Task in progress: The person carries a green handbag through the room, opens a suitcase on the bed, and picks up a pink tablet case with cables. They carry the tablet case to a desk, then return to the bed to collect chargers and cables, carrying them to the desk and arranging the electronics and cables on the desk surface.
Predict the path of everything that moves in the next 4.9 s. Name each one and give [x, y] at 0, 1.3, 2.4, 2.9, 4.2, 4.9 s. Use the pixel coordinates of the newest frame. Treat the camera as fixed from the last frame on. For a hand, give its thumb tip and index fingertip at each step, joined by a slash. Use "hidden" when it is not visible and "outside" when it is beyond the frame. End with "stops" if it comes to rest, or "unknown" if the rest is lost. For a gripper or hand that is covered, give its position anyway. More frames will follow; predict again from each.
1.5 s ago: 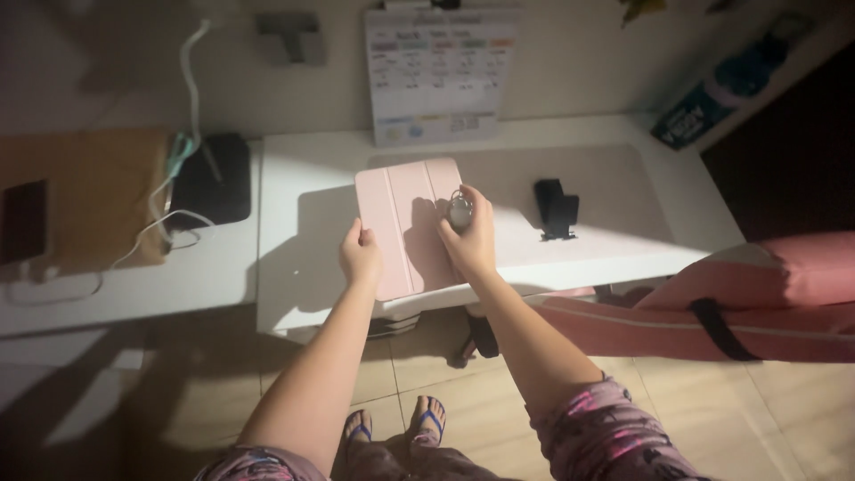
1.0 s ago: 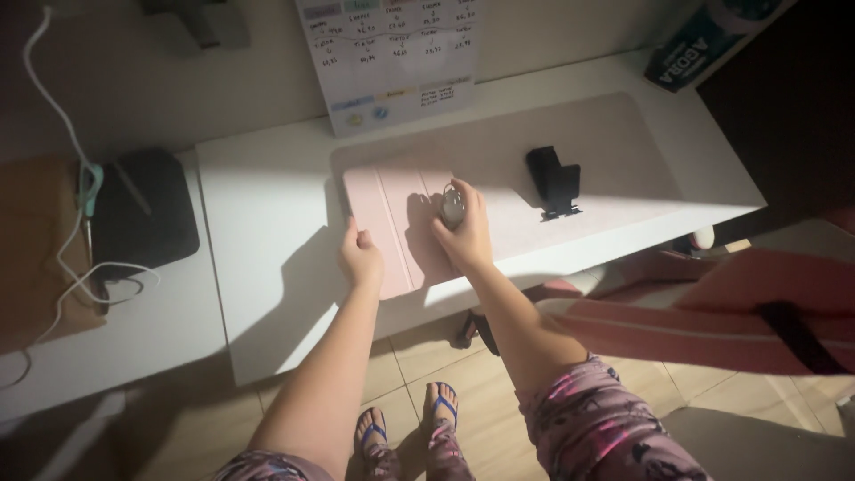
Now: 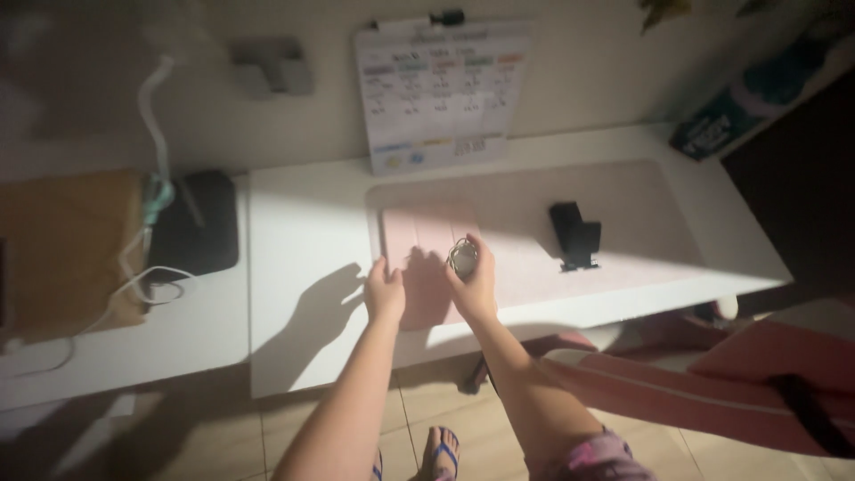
pink tablet case: [427, 261] [452, 253] stops
white charger with coiled cable: [464, 257] outside outside outside [407, 420] [438, 435]
left hand: [396, 270]/[382, 258] outside outside outside [391, 429]/[403, 400] [404, 385]/[405, 389]
right hand: [448, 266]/[472, 235] outside outside outside [380, 453]/[439, 404] [419, 446]/[462, 420]

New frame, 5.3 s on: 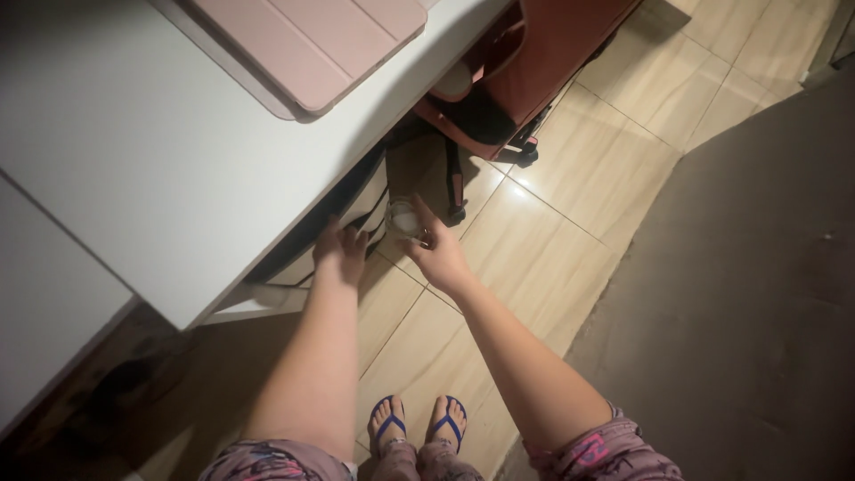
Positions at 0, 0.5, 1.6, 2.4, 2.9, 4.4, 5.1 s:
white desk drawer: [327, 230] [330, 235] [350, 252] [318, 234] hidden [317, 153] [317, 153]
left hand: [332, 216]/[339, 216] [332, 229]/[335, 231] [366, 276]/[369, 268] [337, 241]/[335, 233] [368, 95]/[387, 101] [244, 53]/[220, 72] [266, 71]/[256, 85]
right hand: [400, 245]/[416, 196] [407, 223]/[423, 184] [398, 224]/[404, 195] [436, 241]/[442, 212] [424, 12]/outside outside [380, 17]/[413, 53]

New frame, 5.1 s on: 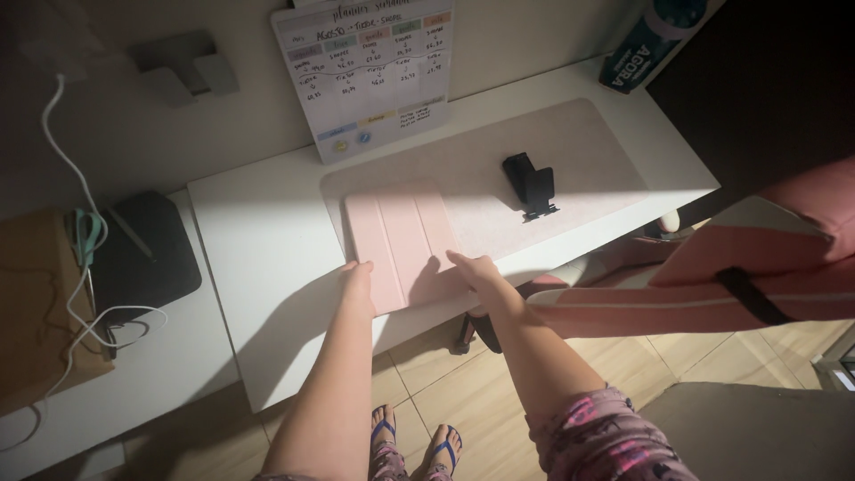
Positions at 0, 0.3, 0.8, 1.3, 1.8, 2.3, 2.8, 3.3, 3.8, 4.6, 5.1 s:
pink tablet case: [403, 244] [412, 233] [465, 132] [490, 131] [493, 132] [500, 113] [511, 120] [522, 122] [517, 140] stops
left hand: [371, 264]/[361, 260] [381, 249]/[365, 241] [427, 173]/[404, 152] [437, 102]/[419, 48] [440, 110]/[432, 97] [452, 105]/[434, 104] [472, 110]/[456, 118] [487, 111]/[472, 116] [484, 132]/[470, 138] [482, 138]/[476, 135] [476, 142]/[467, 138]
right hand: [451, 255]/[465, 273] [462, 230]/[466, 239] [528, 118]/[537, 109] [573, 113]/[572, 95] [568, 84]/[584, 60] [553, 174]/[567, 182] [518, 210]/[543, 193] [512, 206]/[541, 198] [506, 204]/[516, 178] [481, 209]/[518, 193] [494, 207]/[525, 185]

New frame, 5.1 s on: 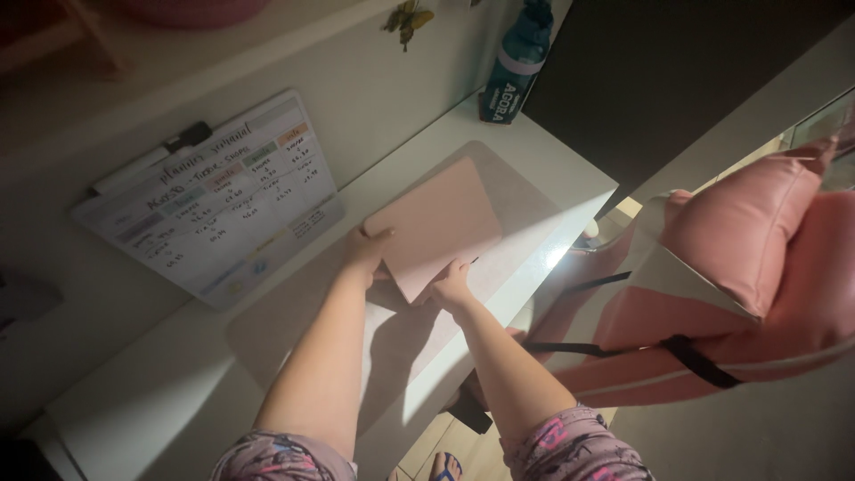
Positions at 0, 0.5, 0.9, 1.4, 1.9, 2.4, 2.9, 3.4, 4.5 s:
left hand: [391, 233]/[380, 229] [418, 214]/[378, 205] [623, 105]/[580, 90] outside outside outside outside outside [846, 80]/[821, 80]
right hand: [434, 287]/[454, 249] [471, 232]/[493, 187] [678, 159]/[729, 90] outside outside outside outside outside outside

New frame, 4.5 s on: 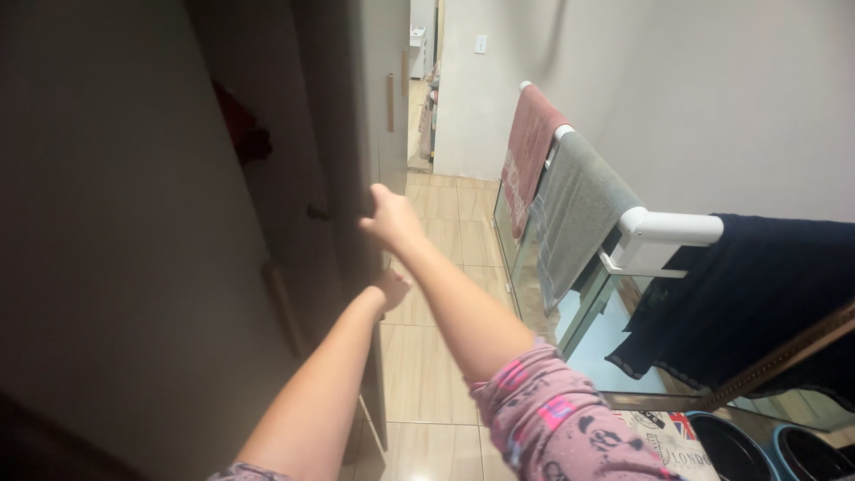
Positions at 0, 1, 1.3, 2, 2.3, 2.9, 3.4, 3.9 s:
gray wardrobe door: [350, 214] [278, 225] [278, 225] [278, 225] [278, 225] hidden hidden hidden
left hand: [414, 281]/[405, 279] [402, 197]/[395, 202] [444, 163]/[441, 169] [449, 116]/[446, 121] [448, 100]/[444, 104] [440, 80]/[436, 84] [425, 60]/[421, 63] [411, 53]/[408, 56]
right hand: [362, 220]/[375, 197] [434, 182]/[444, 186] [484, 148]/[490, 153] [500, 107]/[501, 108] [494, 89]/[495, 91] [478, 57]/[479, 60] [449, 45]/[449, 47] [426, 39]/[426, 41]

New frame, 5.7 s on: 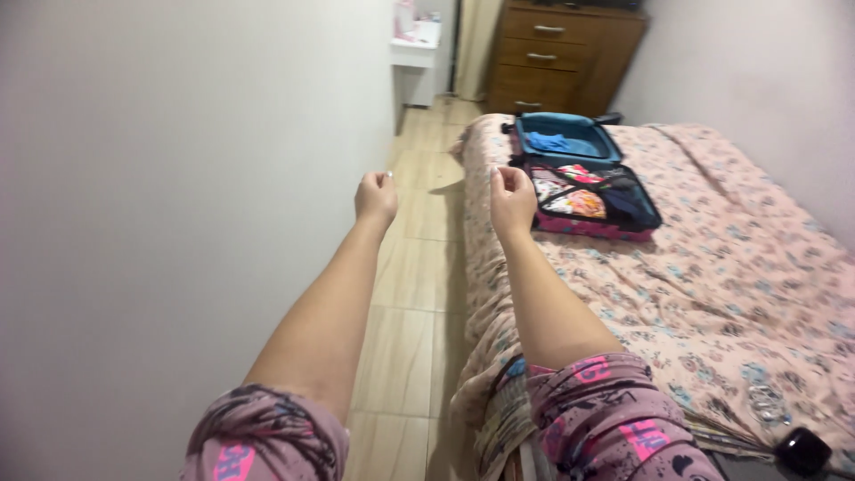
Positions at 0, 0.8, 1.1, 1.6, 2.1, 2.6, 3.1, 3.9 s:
left hand: [389, 173]/[385, 180] [495, 132]/[493, 135] [527, 132]/[526, 138] [565, 135]/[566, 142] [638, 173]/[640, 182] [714, 282]/[715, 292] [728, 347]/[724, 361] [729, 375]/[717, 386]
right hand: [494, 170]/[497, 173] [587, 146]/[590, 149] [607, 156]/[611, 157] [628, 178]/[634, 180] [703, 265]/[717, 267] [791, 411]/[810, 426] [727, 428]/[747, 451] [709, 420]/[743, 431]

